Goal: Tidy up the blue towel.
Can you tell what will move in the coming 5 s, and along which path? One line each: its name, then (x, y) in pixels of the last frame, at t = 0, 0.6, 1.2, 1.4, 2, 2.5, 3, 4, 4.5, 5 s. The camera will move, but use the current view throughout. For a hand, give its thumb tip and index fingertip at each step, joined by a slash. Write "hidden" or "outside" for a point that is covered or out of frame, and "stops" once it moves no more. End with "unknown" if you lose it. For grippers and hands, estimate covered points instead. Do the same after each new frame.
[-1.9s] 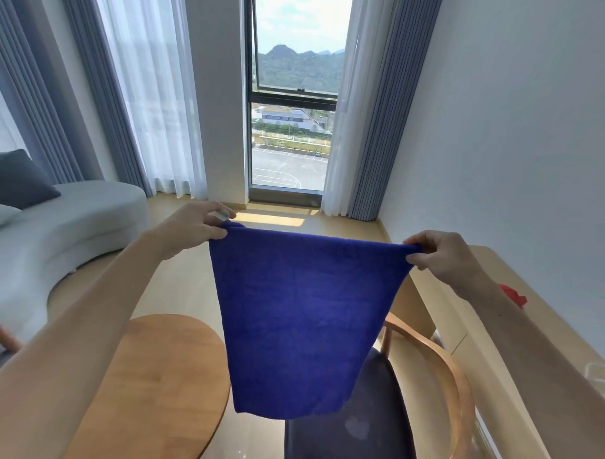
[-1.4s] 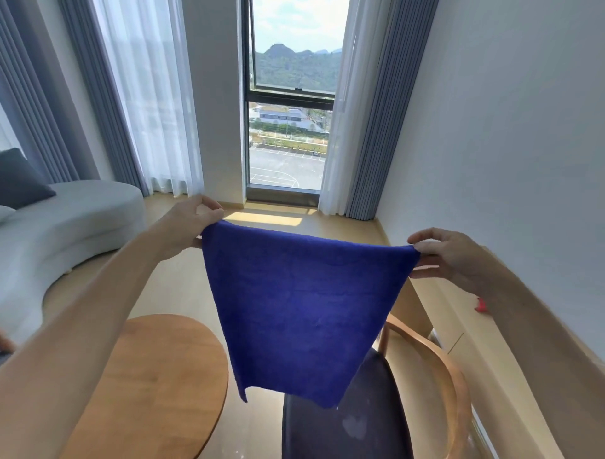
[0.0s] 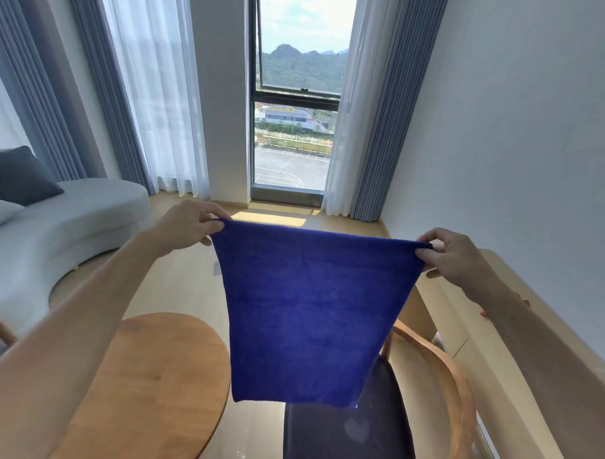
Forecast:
blue towel: (310, 308) (312, 304) (316, 290) (313, 303) (314, 296) (310, 298) (309, 299) (312, 309) (310, 350) (319, 346)
left hand: (218, 225)/(231, 225) (220, 237)/(238, 214) (231, 223)/(234, 212) (220, 235)/(237, 217) (229, 218)/(228, 214) (225, 222)/(222, 224) (228, 234)/(233, 233) (231, 246)/(231, 251) (320, 280)/(318, 288) (312, 289)/(327, 287)
right hand: (420, 249)/(415, 245) (423, 261)/(414, 249) (418, 258)/(413, 245) (427, 262)/(418, 247) (420, 265)/(414, 248) (425, 252)/(417, 251) (415, 253)/(408, 251) (408, 259)/(407, 265) (327, 280)/(324, 288) (330, 285)/(329, 280)

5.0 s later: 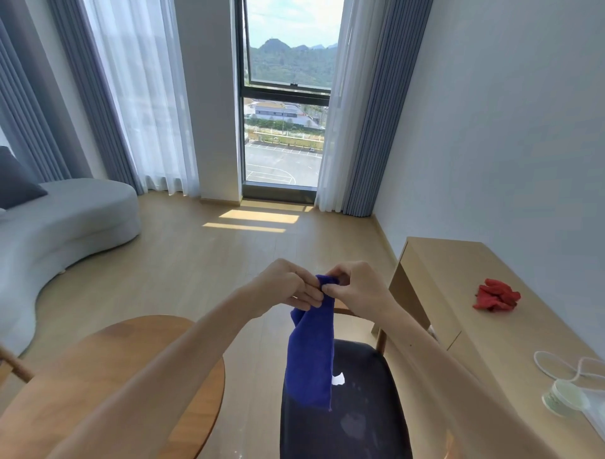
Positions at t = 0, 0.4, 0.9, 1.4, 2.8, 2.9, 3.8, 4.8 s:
blue towel: (312, 348) (326, 339) (333, 332) (342, 332) (316, 315) (321, 307) (316, 291) (283, 317)
left hand: (304, 289)/(319, 288) (303, 319)/(306, 297) (311, 330)/(313, 321) (306, 314)/(303, 310) (281, 267)/(291, 260) (283, 277)/(291, 256) (282, 272)/(298, 247) (300, 271)/(324, 253)
right hand: (322, 285)/(321, 280) (348, 280)/(336, 275) (362, 275)/(352, 268) (381, 276)/(372, 271) (362, 291)/(360, 270) (365, 284)/(361, 265) (364, 277)/(359, 250) (349, 276)/(342, 247)

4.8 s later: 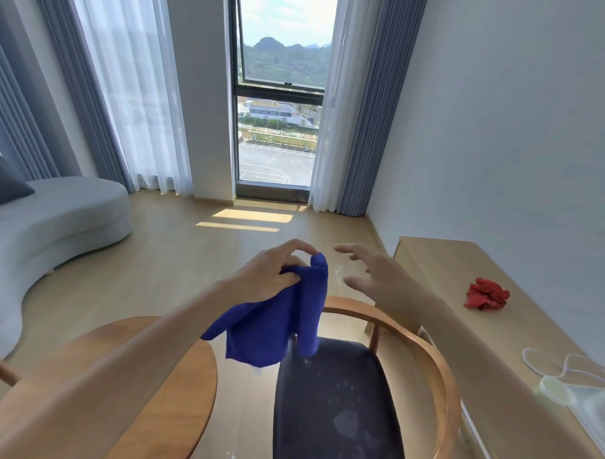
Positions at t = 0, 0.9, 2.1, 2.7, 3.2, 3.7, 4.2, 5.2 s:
blue towel: (274, 317) (339, 314) (318, 373) (316, 371) (330, 348) (339, 349) (321, 337) (314, 343)
left hand: (292, 271)/(316, 253) (269, 332)/(275, 327) (318, 320)/(316, 327) (309, 324)/(312, 329) (291, 326)/(306, 322) (303, 344)/(318, 329) (287, 293)/(301, 302) (296, 310)/(302, 293)
right hand: (341, 275)/(334, 247) (373, 243)/(364, 245) (328, 319)/(324, 327) (310, 324)/(317, 332) (348, 312)/(334, 310) (369, 311)/(355, 307) (376, 300)/(361, 309) (314, 322)/(315, 295)

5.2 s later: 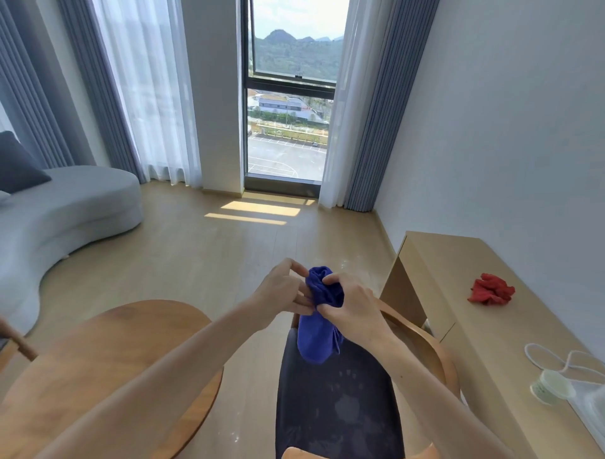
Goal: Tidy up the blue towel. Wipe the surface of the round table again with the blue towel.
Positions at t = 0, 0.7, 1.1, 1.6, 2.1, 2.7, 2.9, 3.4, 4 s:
blue towel: (319, 322) (244, 337) (135, 402) (43, 405) (81, 413) (87, 403) (87, 406) (151, 335) (178, 329)
left hand: (302, 290)/(308, 275) (214, 350)/(207, 334) (95, 404)/(95, 405) (9, 406)/(15, 394) (49, 415)/(57, 403) (47, 382)/(55, 377) (67, 361)/(76, 350) (79, 358)/(87, 343) (79, 356)/(86, 343)
right hand: (319, 302)/(320, 277) (286, 322)/(280, 297) (184, 399)/(183, 379) (70, 410)/(82, 393) (99, 423)/(121, 398) (65, 425)/(59, 406) (64, 432)/(61, 407) (142, 337)/(149, 322) (168, 323)/(184, 314)

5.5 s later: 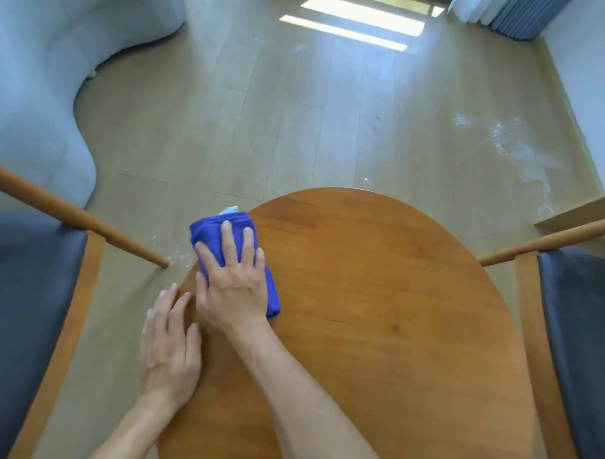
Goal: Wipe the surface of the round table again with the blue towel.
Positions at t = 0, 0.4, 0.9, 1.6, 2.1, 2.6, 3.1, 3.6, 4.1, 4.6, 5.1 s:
blue towel: (233, 263) (430, 295) (382, 335) (431, 364) (389, 405) outside outside (237, 439) outside (221, 378) (348, 387)
left hand: (194, 322)/(188, 294) (203, 328)/(184, 293) (193, 326)/(185, 291) (172, 327)/(166, 307) (165, 323)/(169, 305) (147, 330)/(168, 315) (160, 330)/(176, 315) (170, 329)/(190, 321) (179, 341)/(160, 322) (163, 333)/(183, 330) (197, 367)/(177, 331)
right hand: (204, 276)/(205, 249) (416, 300)/(415, 272) (346, 324)/(365, 298) (416, 372)/(416, 336) (348, 392)/(369, 362) outside outside outside/(204, 440) (517, 457)/(548, 443) (183, 405)/(186, 359) (330, 414)/(319, 368)

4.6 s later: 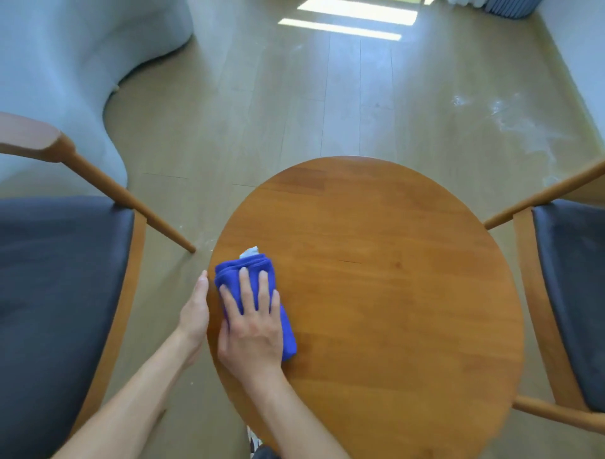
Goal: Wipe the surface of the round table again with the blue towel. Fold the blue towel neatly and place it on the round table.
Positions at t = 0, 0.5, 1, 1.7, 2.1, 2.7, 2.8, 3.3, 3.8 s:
blue towel: (255, 305) (358, 307) (433, 315) outside hidden hidden hidden hidden (400, 390)
left hand: (208, 268)/(222, 274) (237, 293)/(218, 270) (323, 301)/(309, 268) outside unknown
right hand: (228, 323)/(227, 290) (345, 328)/(333, 294) (410, 354)/(437, 313) outside unknown

